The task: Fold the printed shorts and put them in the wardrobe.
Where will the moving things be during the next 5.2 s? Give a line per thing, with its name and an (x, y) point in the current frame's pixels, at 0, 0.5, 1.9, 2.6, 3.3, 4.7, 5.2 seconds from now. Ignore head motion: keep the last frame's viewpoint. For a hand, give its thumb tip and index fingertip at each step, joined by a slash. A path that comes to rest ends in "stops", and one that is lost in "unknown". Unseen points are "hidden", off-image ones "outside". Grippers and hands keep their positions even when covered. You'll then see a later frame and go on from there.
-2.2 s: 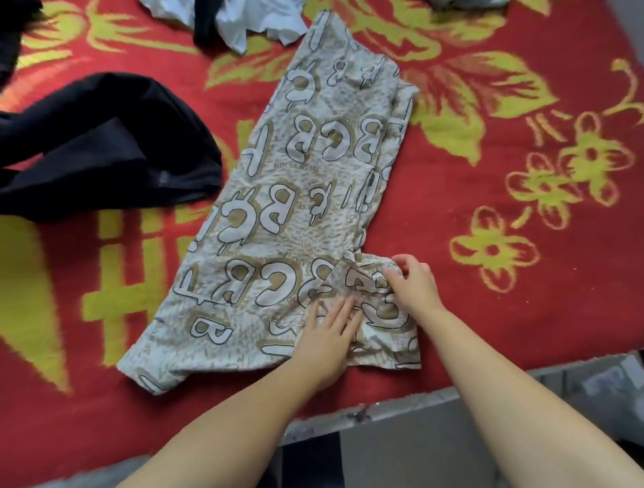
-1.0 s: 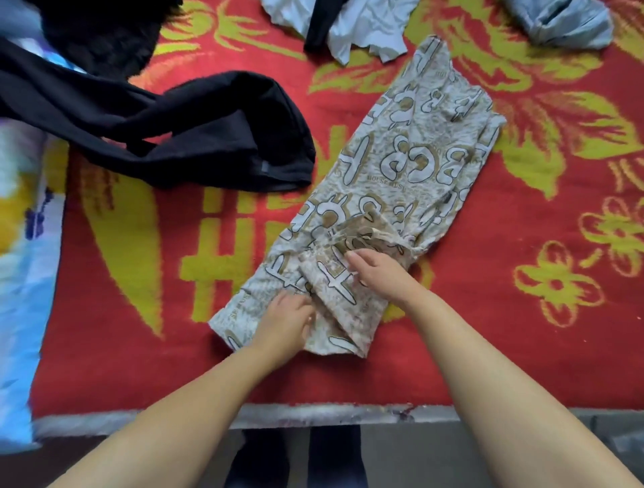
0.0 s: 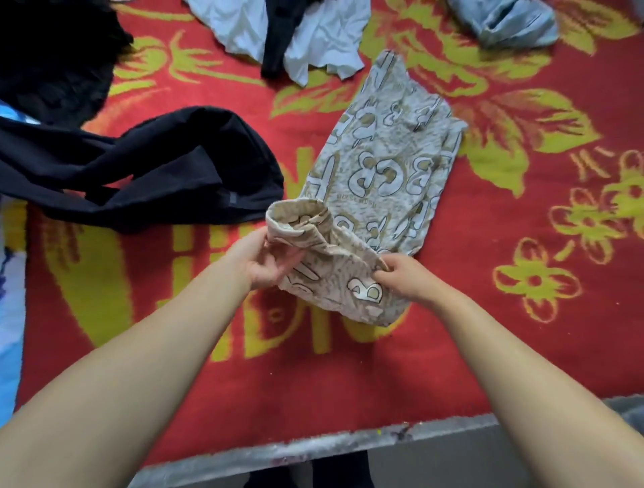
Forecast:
beige letter-printed shorts: (367, 201) (379, 185) (381, 196) (381, 194) (374, 273) (363, 265) (368, 216)
left hand: (283, 235)/(294, 238) (320, 289)/(335, 241) (336, 182)/(314, 184) (364, 246)/(359, 205) (331, 293)/(328, 291) (323, 313)/(347, 268) (321, 232)/(348, 198)
right hand: (376, 276)/(381, 280) (342, 316)/(342, 257) (426, 194)/(437, 180) (390, 250)/(398, 216) (444, 298)/(440, 302) (395, 322)/(371, 273) (410, 232)/(380, 193)

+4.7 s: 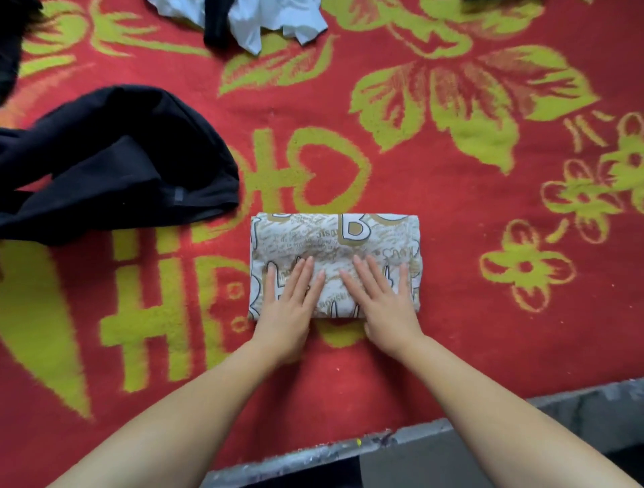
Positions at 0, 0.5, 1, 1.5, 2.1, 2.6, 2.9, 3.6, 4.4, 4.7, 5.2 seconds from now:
beige letter-printed shorts: (335, 264) (329, 214) outside hidden hidden hidden hidden outside outside outside outside
left hand: (293, 320)/(316, 269) (274, 236)/(305, 193) outside unknown
right hand: (374, 324)/(345, 272) (379, 231)/(341, 185) (266, 9)/outside unknown

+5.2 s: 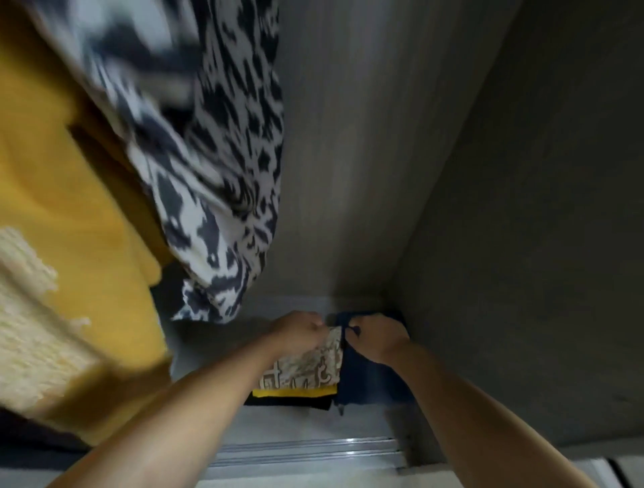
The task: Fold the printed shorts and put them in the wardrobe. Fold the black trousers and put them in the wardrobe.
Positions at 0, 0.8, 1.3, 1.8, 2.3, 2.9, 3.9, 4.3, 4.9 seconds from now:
left hand: (326, 326)/(321, 340) (487, 76)/(500, 94) unknown
right hand: (345, 325)/(353, 334) outside/(606, 194) unknown

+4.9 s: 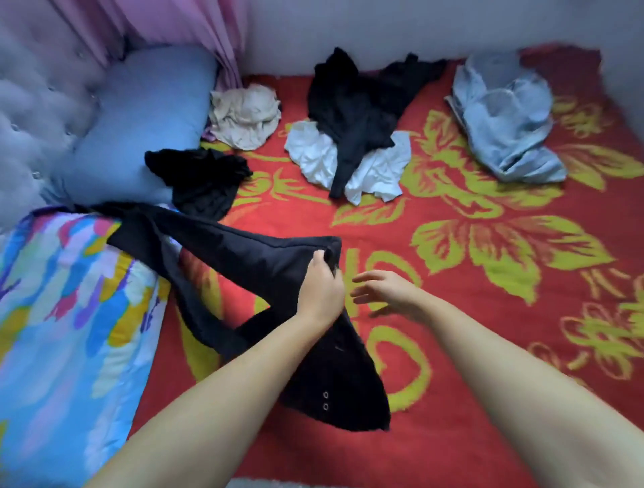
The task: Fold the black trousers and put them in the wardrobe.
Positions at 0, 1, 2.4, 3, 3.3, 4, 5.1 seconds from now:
black trousers: (277, 282) (428, 318) (410, 325) (368, 327) (371, 324) (362, 318) (343, 382)
left hand: (335, 261)/(332, 258) (426, 357)/(424, 338) (317, 353)/(302, 343) (231, 380)/(231, 390) (192, 404)/(181, 409) (231, 302)/(239, 296) (195, 378)/(213, 356)
right hand: (364, 289)/(350, 282) (584, 345)/(586, 311) (391, 381)/(380, 374) (372, 366)/(381, 368) (361, 351)/(362, 350) (339, 331)/(337, 323) (383, 372)/(381, 364)

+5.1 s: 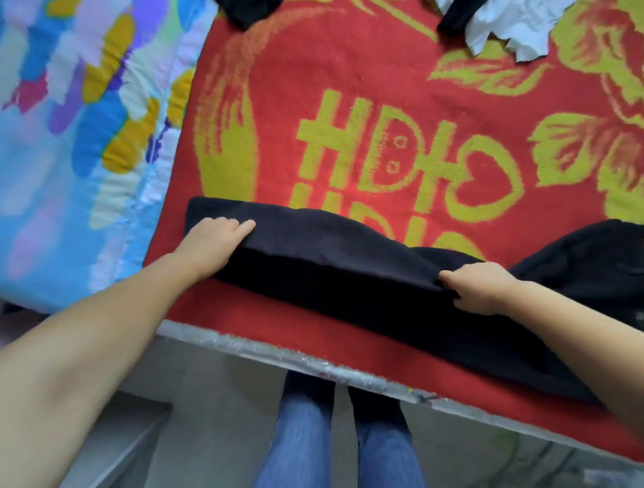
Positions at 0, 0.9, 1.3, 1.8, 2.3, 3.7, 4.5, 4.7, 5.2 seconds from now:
black trousers: (402, 292) (418, 297) (452, 311) (441, 305) (444, 306) (409, 299) (437, 314) (474, 321) (476, 319)
left hand: (221, 243)/(244, 222) (494, 301)/(478, 274) (506, 302)/(498, 287) (473, 357)/(481, 344) (420, 360)/(435, 321) (205, 260)/(202, 257) (304, 264)/(306, 255) (366, 310)/(368, 279) (355, 285)/(349, 253)
right hand: (453, 293)/(447, 283) (615, 252)/(582, 223) (622, 262)/(606, 244) (643, 410)/(626, 389) (624, 346)/(625, 343) (360, 336)/(347, 293) (299, 246)/(296, 244) (396, 279)/(398, 266) (378, 305)/(381, 281)

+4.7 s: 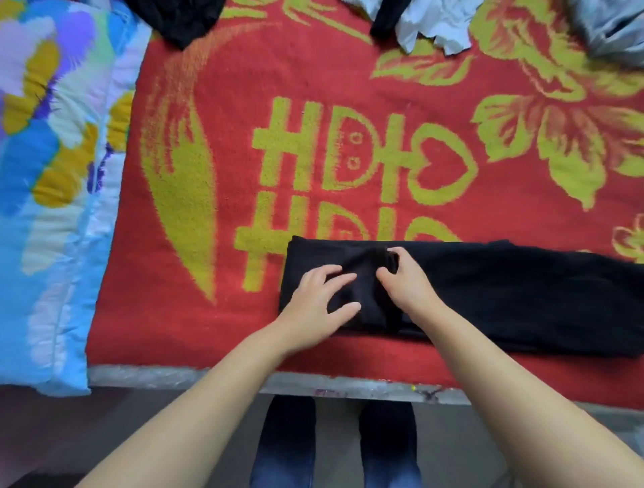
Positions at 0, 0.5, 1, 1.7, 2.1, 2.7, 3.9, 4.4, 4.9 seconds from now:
black trousers: (463, 295) (464, 295) (513, 297) (537, 301) (552, 302) (635, 311) (579, 316) stops
left hand: (356, 300)/(351, 270) (339, 284)/(327, 252) (381, 271)/(367, 254) (460, 303)/(450, 273) (452, 283)/(430, 273) outside/(632, 270) (573, 337)/(582, 309) (609, 292)/(612, 265) (513, 359)/(536, 315)
right hand: (379, 265)/(379, 252) (366, 301)/(364, 277) (397, 272)/(384, 264) (497, 303)/(498, 278) (502, 297)/(504, 273) outside (596, 343)/(603, 327) (615, 300)/(634, 286) (554, 391)/(581, 352)

